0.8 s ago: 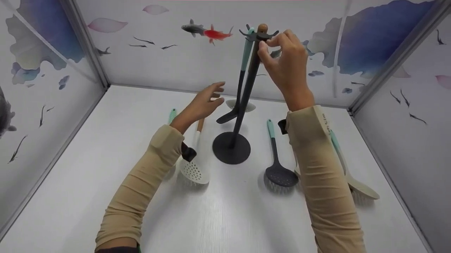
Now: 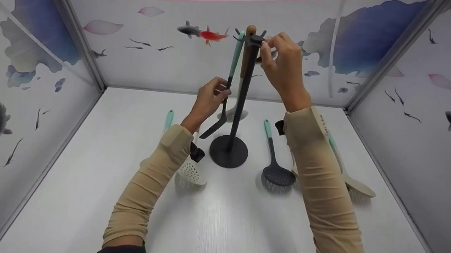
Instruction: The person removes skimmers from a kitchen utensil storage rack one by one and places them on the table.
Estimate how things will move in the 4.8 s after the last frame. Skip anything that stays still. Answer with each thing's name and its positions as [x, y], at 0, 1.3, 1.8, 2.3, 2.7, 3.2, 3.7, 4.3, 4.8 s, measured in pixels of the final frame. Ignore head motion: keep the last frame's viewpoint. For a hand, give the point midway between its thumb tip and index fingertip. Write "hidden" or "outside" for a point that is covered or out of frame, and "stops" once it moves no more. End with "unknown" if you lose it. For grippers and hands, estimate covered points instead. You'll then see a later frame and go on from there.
black skimmer with teal handle: [229, 84] [178, 86] [145, 105] [132, 122] [134, 129] [135, 135] [136, 140] stops
left hand: [233, 90] [184, 85] [152, 101] [138, 121] [139, 127] unknown

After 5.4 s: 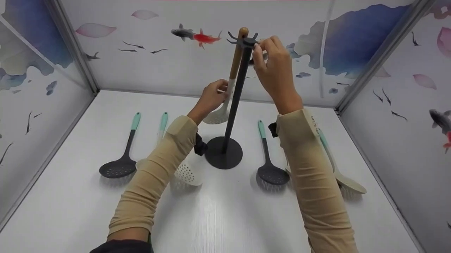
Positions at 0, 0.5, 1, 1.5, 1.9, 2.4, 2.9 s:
white skimmer with wooden handle: [232, 82] [215, 80] [156, 82] [93, 94] [84, 109] [93, 122] hidden
left hand: [235, 91] [219, 86] [164, 85] [103, 94] [94, 112] [101, 127] unknown

